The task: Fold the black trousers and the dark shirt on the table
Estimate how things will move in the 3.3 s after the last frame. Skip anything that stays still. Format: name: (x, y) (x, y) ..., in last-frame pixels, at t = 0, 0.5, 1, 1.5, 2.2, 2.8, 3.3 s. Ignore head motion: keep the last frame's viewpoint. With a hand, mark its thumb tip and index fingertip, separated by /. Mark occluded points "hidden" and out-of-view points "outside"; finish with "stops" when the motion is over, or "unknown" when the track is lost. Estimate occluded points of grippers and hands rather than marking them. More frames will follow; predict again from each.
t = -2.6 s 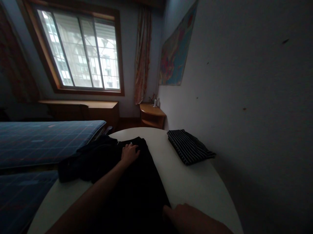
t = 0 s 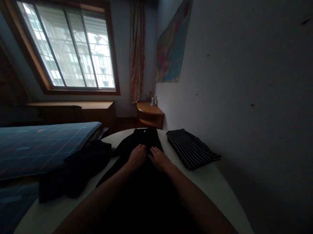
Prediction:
black collared shirt: (144, 172) (140, 181) (139, 184) (138, 183) (137, 185) (137, 191) (138, 189)
left hand: (145, 151)/(147, 148) (153, 196)/(158, 188) (162, 230)/(169, 227) outside outside outside outside
right hand: (148, 155)/(150, 149) (169, 208)/(173, 199) outside (172, 199)/(171, 195) (169, 192)/(165, 186) (170, 186)/(167, 183) (170, 185)/(168, 179)

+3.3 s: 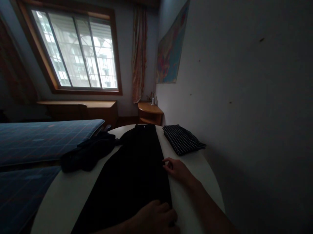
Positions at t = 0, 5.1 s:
black collared shirt: (137, 168) (140, 162)
right hand: (163, 167)/(162, 163) (146, 135)/(152, 133)

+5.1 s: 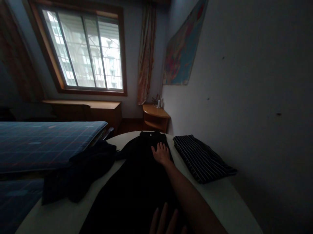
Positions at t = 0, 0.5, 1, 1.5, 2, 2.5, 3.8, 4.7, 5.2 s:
black collared shirt: (144, 180) (147, 185) (152, 190) (153, 189) (151, 187) (150, 186) (149, 187) (152, 187) (154, 183)
right hand: (152, 147)/(159, 144) (156, 151)/(162, 147) (160, 153)/(166, 149) (160, 154)/(165, 149) (160, 154)/(164, 149) (160, 154)/(164, 149) (161, 154)/(165, 149) (151, 150)/(155, 150) (130, 146)/(135, 146)

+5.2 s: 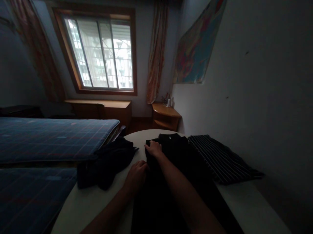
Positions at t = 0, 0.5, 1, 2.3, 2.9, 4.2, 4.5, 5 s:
black collared shirt: (170, 181) (170, 180) (171, 180) (170, 178) (170, 180) (170, 179) (174, 178) (176, 180)
left hand: (142, 172)/(149, 171) (139, 170)/(146, 167) (140, 169)/(147, 168) (141, 166)/(145, 164) (141, 165)/(141, 164) (148, 168)/(150, 170) (154, 173)/(156, 175) (162, 188)/(171, 184)
right hand: (145, 144)/(149, 144) (150, 143)/(148, 140) (153, 146)/(155, 140) (151, 141)/(148, 140) (143, 153)/(146, 147) (148, 145)/(146, 144) (153, 141)/(151, 135) (163, 145)/(161, 137)

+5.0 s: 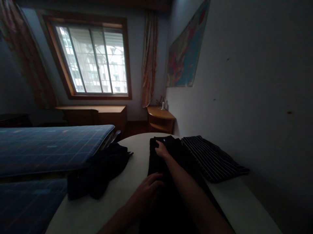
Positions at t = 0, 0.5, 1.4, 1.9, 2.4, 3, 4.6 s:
black collared shirt: (171, 182) (171, 182) (174, 188) (176, 189) (177, 192) (174, 189) (169, 189)
left hand: (156, 191)/(165, 187) (157, 205)/(158, 194) outside/(174, 228) outside outside (166, 202)/(163, 180) (152, 186)/(156, 181)
right hand: (158, 148)/(156, 140) (160, 150)/(160, 146) (166, 169)/(166, 164) (171, 175)/(169, 165) (183, 185)/(172, 180) (174, 190)/(169, 173) outside

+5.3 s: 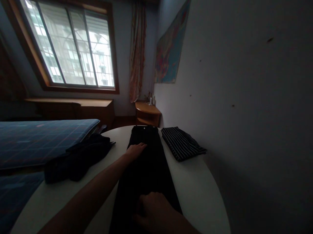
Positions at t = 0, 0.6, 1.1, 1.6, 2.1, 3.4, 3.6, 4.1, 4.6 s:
black collared shirt: (146, 168) (147, 167) (147, 167) (147, 166) (147, 164) (146, 160) (146, 161) stops
left hand: (140, 150)/(147, 146) (145, 146)/(147, 146) (145, 152)/(143, 143) (141, 167)/(140, 157) (143, 188)/(149, 168) (141, 188)/(151, 181) (142, 188)/(150, 180) (142, 189)/(151, 181) (143, 192)/(151, 180)
right hand: (136, 220)/(139, 216) (148, 229)/(142, 216) outside (145, 224)/(138, 219) (144, 142)/(143, 141) (131, 132)/(129, 130) (133, 132)/(130, 131) (127, 134)/(129, 133) (140, 136)/(137, 136)

